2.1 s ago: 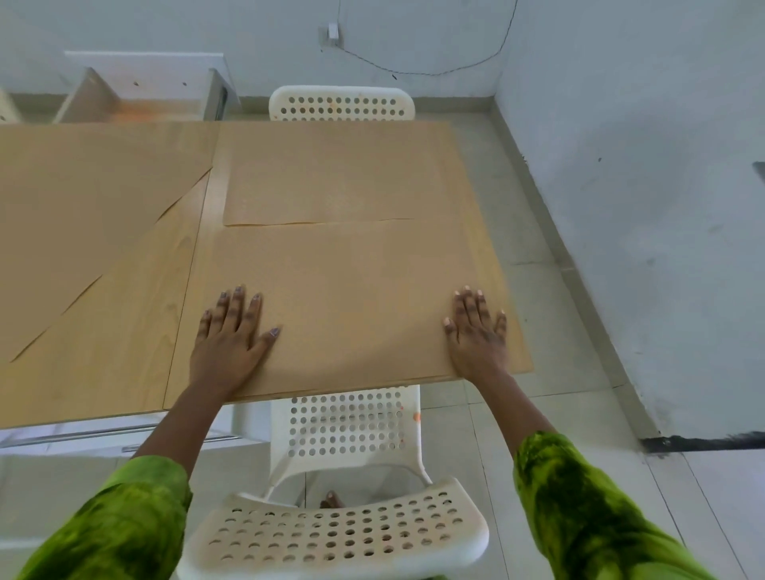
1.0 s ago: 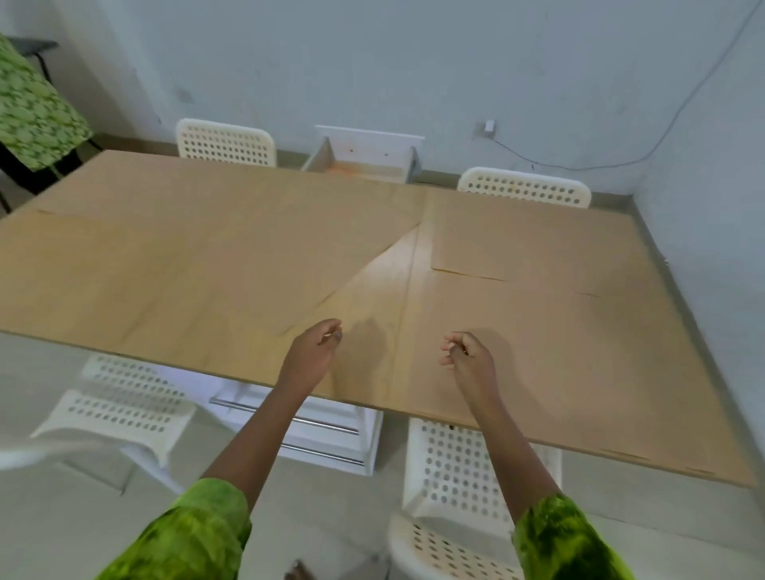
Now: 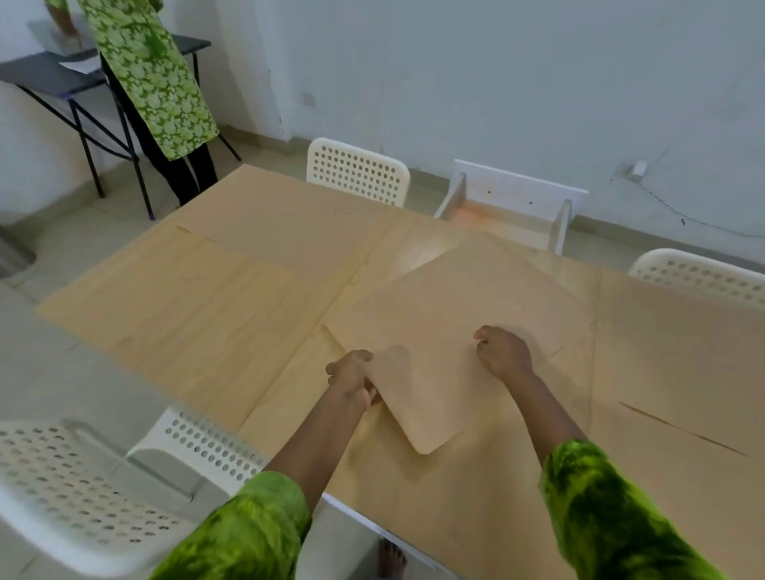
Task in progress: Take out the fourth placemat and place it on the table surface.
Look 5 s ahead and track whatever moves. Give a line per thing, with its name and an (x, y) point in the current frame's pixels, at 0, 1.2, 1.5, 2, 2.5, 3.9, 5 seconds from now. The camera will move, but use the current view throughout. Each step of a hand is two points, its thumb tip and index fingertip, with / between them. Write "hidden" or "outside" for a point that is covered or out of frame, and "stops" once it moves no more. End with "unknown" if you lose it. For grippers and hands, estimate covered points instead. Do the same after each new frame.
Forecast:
tan placemat: (458, 332) (259, 321) (197, 331) (177, 320) (179, 311) stops
left hand: (374, 357)/(364, 359) (139, 304)/(153, 294) (78, 313)/(90, 286) (81, 285)/(99, 261) (108, 277)/(118, 260) (109, 273)/(118, 263) (189, 266)/(220, 256)
right hand: (486, 344)/(476, 334) (397, 325)/(397, 320) (338, 349)/(333, 345) (302, 353)/(292, 344) (271, 345)/(282, 346) (264, 343)/(290, 347) (203, 269)/(225, 255)

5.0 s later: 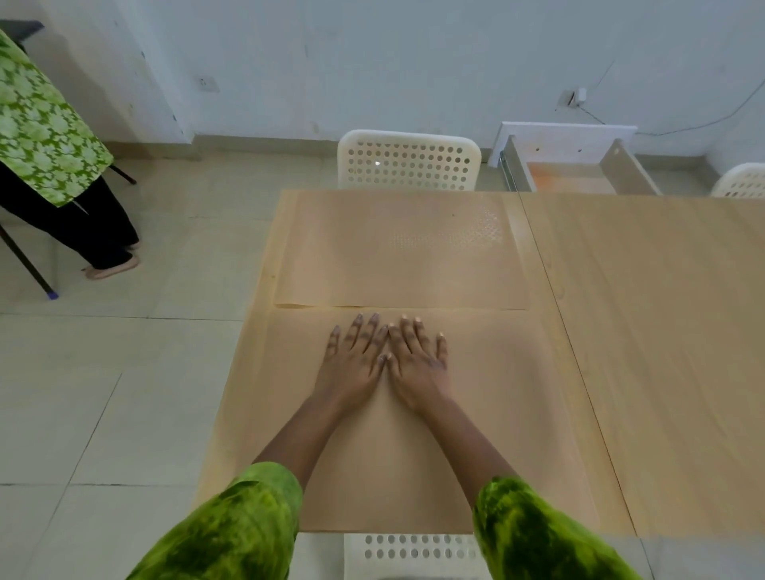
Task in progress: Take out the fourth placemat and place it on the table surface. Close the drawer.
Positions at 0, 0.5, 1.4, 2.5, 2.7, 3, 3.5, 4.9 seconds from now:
left hand: (384, 355)/(384, 322) (321, 348)/(312, 314) (320, 436)/(314, 402) (356, 480)/(349, 430) (351, 474)/(346, 427) (265, 488)/(255, 442) outside/(14, 454) (165, 93)/(179, 97)
right hand: (391, 350)/(396, 320) (500, 340)/(516, 314) (464, 443)/(482, 398) (505, 469)/(515, 424) (507, 466)/(516, 425) (429, 472)/(410, 440) (156, 459)/(124, 456) (242, 128)/(235, 123)

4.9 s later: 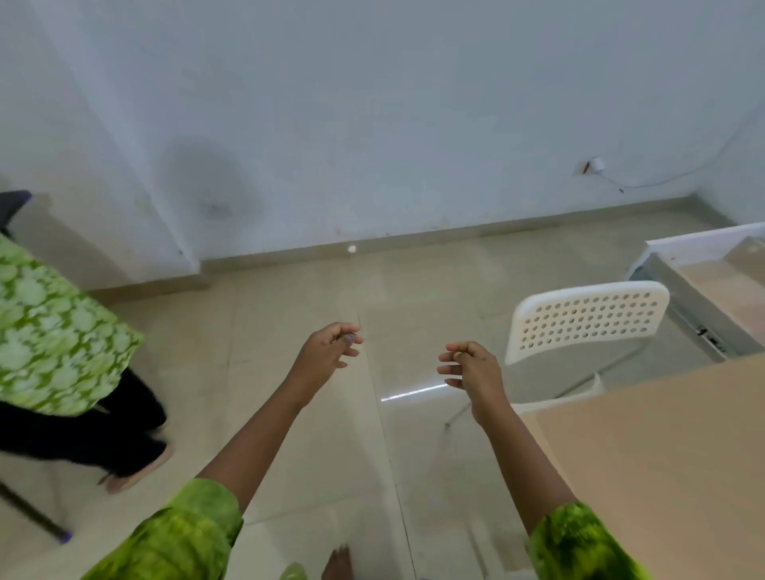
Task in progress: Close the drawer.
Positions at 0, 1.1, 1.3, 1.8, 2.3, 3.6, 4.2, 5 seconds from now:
white drawer: (720, 287) (720, 287) (720, 287) (720, 287) (720, 287) (746, 290) outside outside
left hand: (349, 336)/(360, 331) (485, 149)/(492, 152) (508, 147)/(514, 151) (602, 147)/(608, 152) (678, 159)/(681, 163) outside/(749, 241) outside outside
right hand: (462, 359)/(446, 352) (528, 191)/(523, 183) (544, 187)/(540, 179) (621, 191)/(619, 181) (672, 201)/(676, 193) (703, 227)/(691, 246) outside outside

